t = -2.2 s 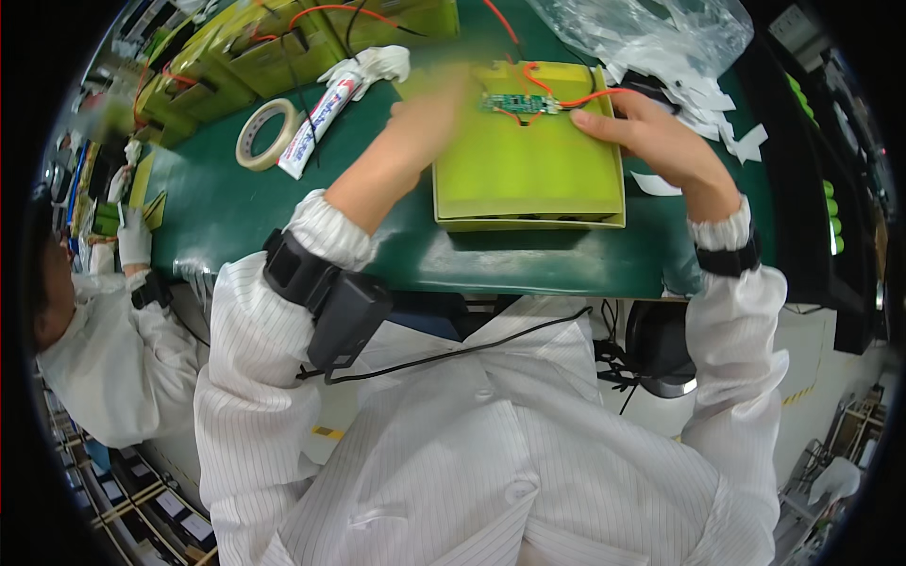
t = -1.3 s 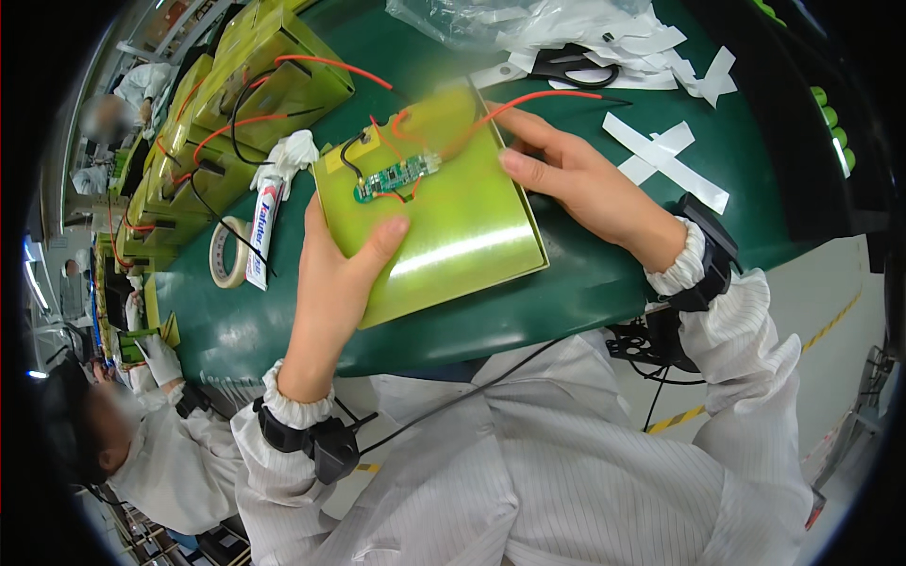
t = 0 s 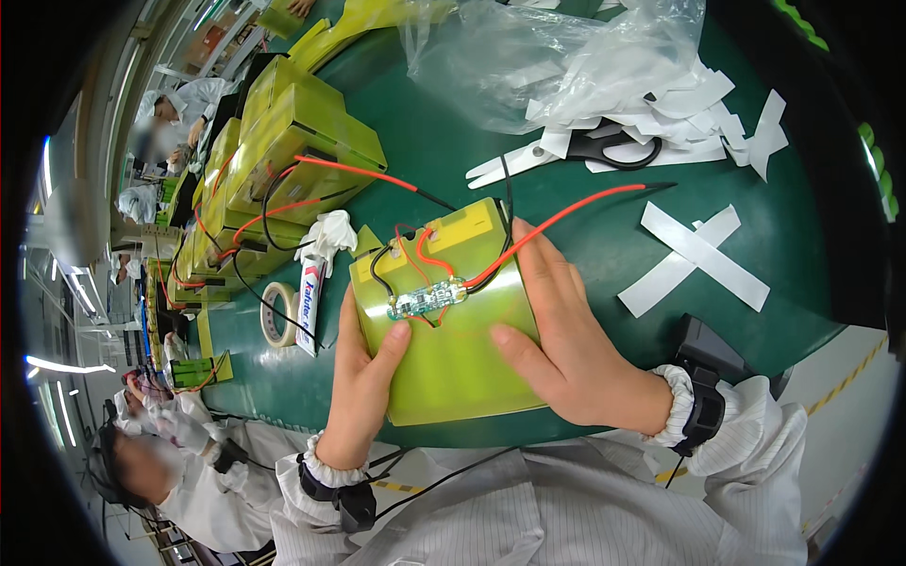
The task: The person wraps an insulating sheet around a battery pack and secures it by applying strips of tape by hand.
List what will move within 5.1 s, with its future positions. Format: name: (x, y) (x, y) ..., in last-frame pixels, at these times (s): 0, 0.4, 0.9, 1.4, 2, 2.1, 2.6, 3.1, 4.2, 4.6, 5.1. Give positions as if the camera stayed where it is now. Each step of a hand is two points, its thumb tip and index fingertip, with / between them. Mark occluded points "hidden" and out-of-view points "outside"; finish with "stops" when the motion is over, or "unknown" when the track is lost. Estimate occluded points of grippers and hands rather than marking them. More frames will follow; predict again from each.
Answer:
yellow-green battery pack with insulating sheets: (446, 314) (455, 323) (460, 313) (477, 300) (409, 336) (470, 296) (535, 264) (475, 299) (465, 319) (459, 312) (461, 311)
left hand: (401, 321)/(369, 274) (408, 316)/(378, 269) (450, 412)/(388, 318) (461, 405)/(390, 316) (441, 392)/(387, 321) (444, 393)/(388, 321) unknown
right hand: (503, 333)/(522, 229) (525, 327)/(541, 228) (543, 301)/(561, 206) (573, 280)/(589, 193) unknown

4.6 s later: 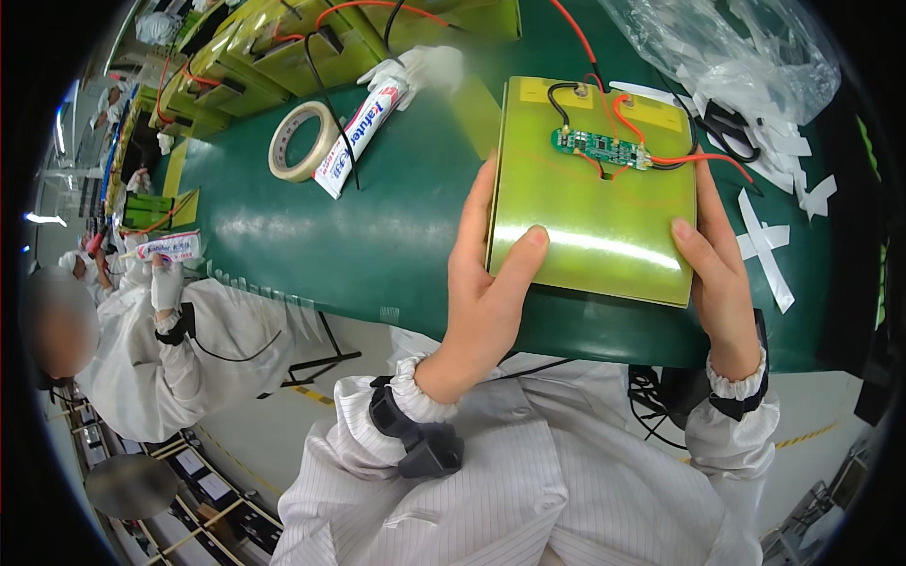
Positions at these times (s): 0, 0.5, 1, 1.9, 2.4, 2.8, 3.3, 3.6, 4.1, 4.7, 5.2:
yellow-green battery pack with insulating sheets: (595, 191) (596, 191) (605, 189) (550, 227) (593, 317) (626, 264) (656, 207) (633, 193) (597, 178) stops
strip of clear filament tape: hidden hidden (313, 320) (313, 320) (308, 319) (310, 318) (312, 316) (297, 316) (241, 280) (546, 120) (524, 23)
left hand: (538, 232)/(499, 159) (545, 231)/(503, 161) (560, 231)/(513, 159) (573, 238)/(560, 169) (541, 248)/(524, 185) (587, 219)/(564, 162) (629, 171)/(600, 127) (626, 186)/(572, 118) (601, 201)/(539, 134) (581, 234)/(539, 160) (577, 241)/(544, 164)
right hand: (678, 222)/(684, 158) (679, 233)/(692, 162) (685, 236)/(705, 158) (367, 312)/(336, 307) (328, 321)/(319, 327) (338, 328)/(339, 327) (323, 308)/(322, 308) (309, 308)/(303, 304) (247, 278)/(203, 272) (581, 82)/(581, 58) outside

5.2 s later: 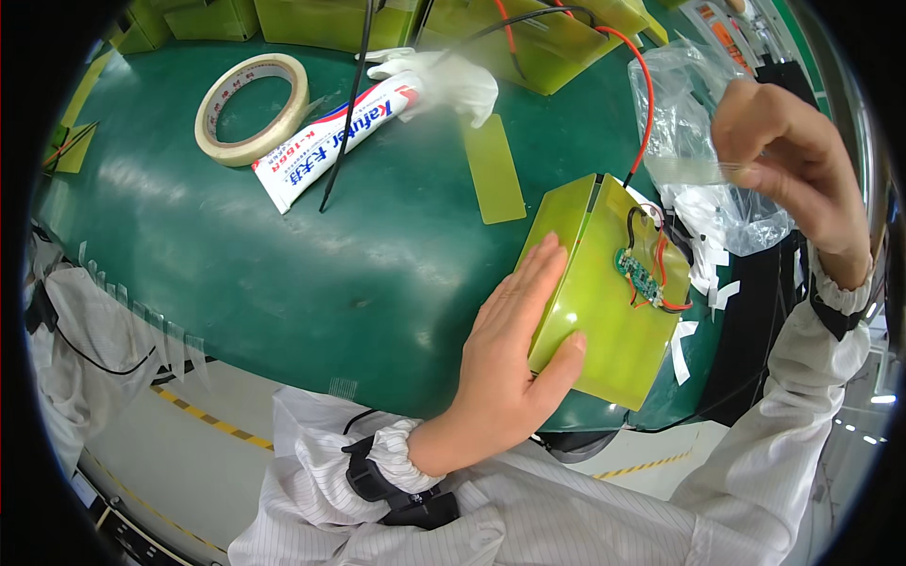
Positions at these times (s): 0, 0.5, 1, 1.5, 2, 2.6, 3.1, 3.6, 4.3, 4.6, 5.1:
yellow-green battery pack with insulating sheets: (606, 290) (606, 292) (609, 296) (587, 287) (596, 298) (606, 300) (607, 298) (603, 301) (603, 292) (603, 289) (602, 304)
strip of clear filament tape: (687, 171) (781, 227) (717, 286) (595, 411) (591, 351) (614, 268) (589, 262) (567, 253) (550, 258) (545, 259) (529, 256)
left hand: (575, 339)/(557, 253) (574, 346)/(551, 252) (578, 344)/(554, 249) (582, 347)/(554, 251) (578, 342)/(551, 248) (581, 340)/(555, 246) (580, 345)/(528, 251) (575, 350)/(518, 259) unknown
right hand: (739, 182)/(754, 176) (792, 248)/(793, 238) (761, 297)/(772, 285) (621, 409)/(613, 406) (635, 322)/(623, 305) (612, 241)/(606, 220) (587, 273)/(568, 239) (591, 277)/(555, 242) (615, 268)/(605, 112) (712, 323)/(714, 303) (702, 350)/(679, 331)

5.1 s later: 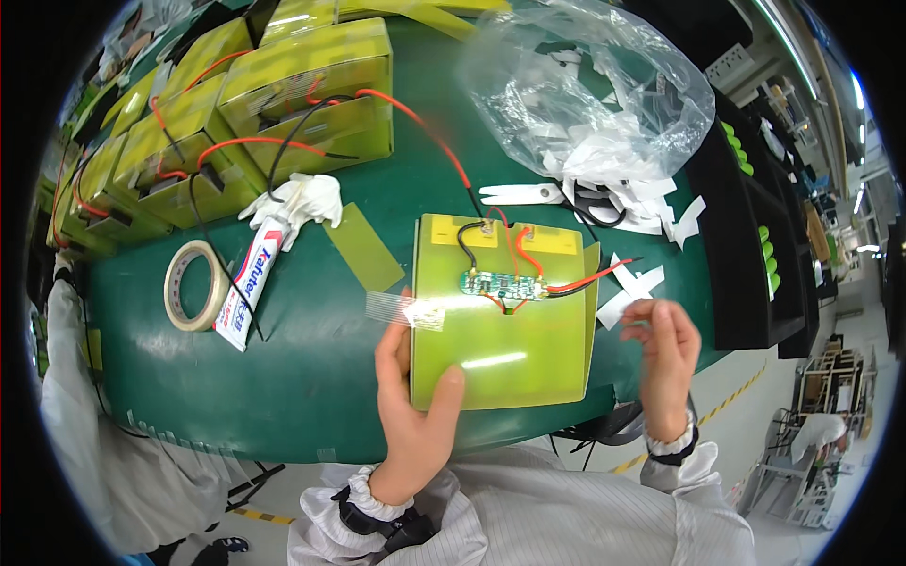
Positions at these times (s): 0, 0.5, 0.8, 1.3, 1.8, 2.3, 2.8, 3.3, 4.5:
yellow-green battery pack with insulating sheets: (503, 314) (497, 313) (499, 307) (502, 305) (465, 311) (474, 307) (472, 306) (469, 307) (477, 300)
strip of clear filament tape: (405, 310) (399, 308) (427, 306) (439, 304) (443, 298) (444, 298) (442, 300) (438, 301) (444, 306)
left hand: (453, 371)/(402, 311) (452, 372)/(405, 315) (458, 370)/(424, 319) (455, 369)/(438, 321) (466, 365)/(435, 315) (464, 366)/(438, 321) (467, 370)/(438, 320) (473, 371)/(415, 314) (463, 369)/(418, 306)
right hand: (655, 302)/(626, 293) (553, 351)/(570, 286) (576, 345)/(588, 285) (584, 337)/(603, 284) (640, 228)/(632, 195) (455, 211)/(451, 210) (456, 212)/(452, 210) (450, 214)/(445, 212) (433, 214)/(432, 214)

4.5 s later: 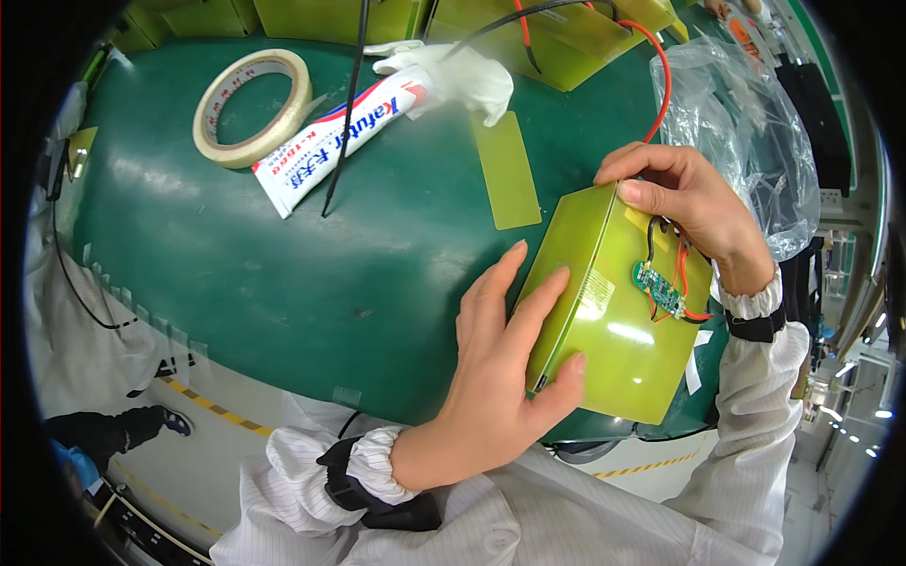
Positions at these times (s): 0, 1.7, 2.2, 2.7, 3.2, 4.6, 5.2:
yellow-green battery pack with insulating sheets: (623, 303) (614, 312) (639, 334) (655, 338) (640, 341) (640, 334) (625, 326)
strip of clear filament tape: (586, 291) hidden (584, 309) (613, 313) (596, 300) stops
left hand: (573, 364)/(557, 277) (585, 330)/(560, 181) (657, 328)/(715, 300) (669, 364)/(682, 319) (650, 327)/(662, 304) (566, 388)/(536, 296) (592, 361)/(557, 266)
right hand: (618, 194)/(601, 189) (631, 377)/(660, 309) (633, 377)/(655, 318) (633, 381)/(664, 325) (628, 394)/(658, 334) (710, 290)/(714, 262) (674, 352)/(671, 307)

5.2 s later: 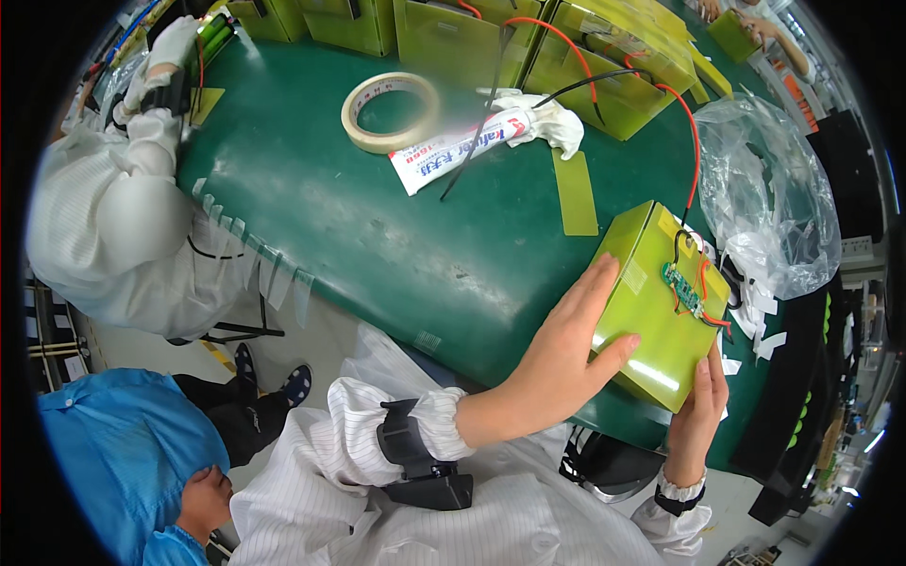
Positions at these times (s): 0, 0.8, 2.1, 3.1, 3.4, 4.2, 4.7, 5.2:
yellow-green battery pack with insulating sheets: (658, 304) (661, 304) hidden hidden hidden (616, 286) (641, 305) (639, 292)
strip of clear filament tape: (631, 277) hidden hidden hidden hidden hidden (610, 225) (601, 215)
strip of clear filament tape: (302, 297) hidden hidden hidden (260, 260) (772, 444) (690, 388) (655, 340)
left hand: (630, 338)/(608, 257) (629, 326)/(613, 260) (660, 371)/(665, 353) (636, 364)/(647, 347) (643, 361)/(653, 341) (631, 365)/(640, 341) (609, 359)/(617, 336) (601, 362)/(620, 336)
right hand: (702, 357)/(703, 323) (702, 356)/(707, 324) (321, 304)/(316, 309) (307, 306)/(293, 314) (311, 299)/(316, 299) (799, 449)/(819, 460) (692, 392)/(703, 367) (659, 348)/(674, 333)

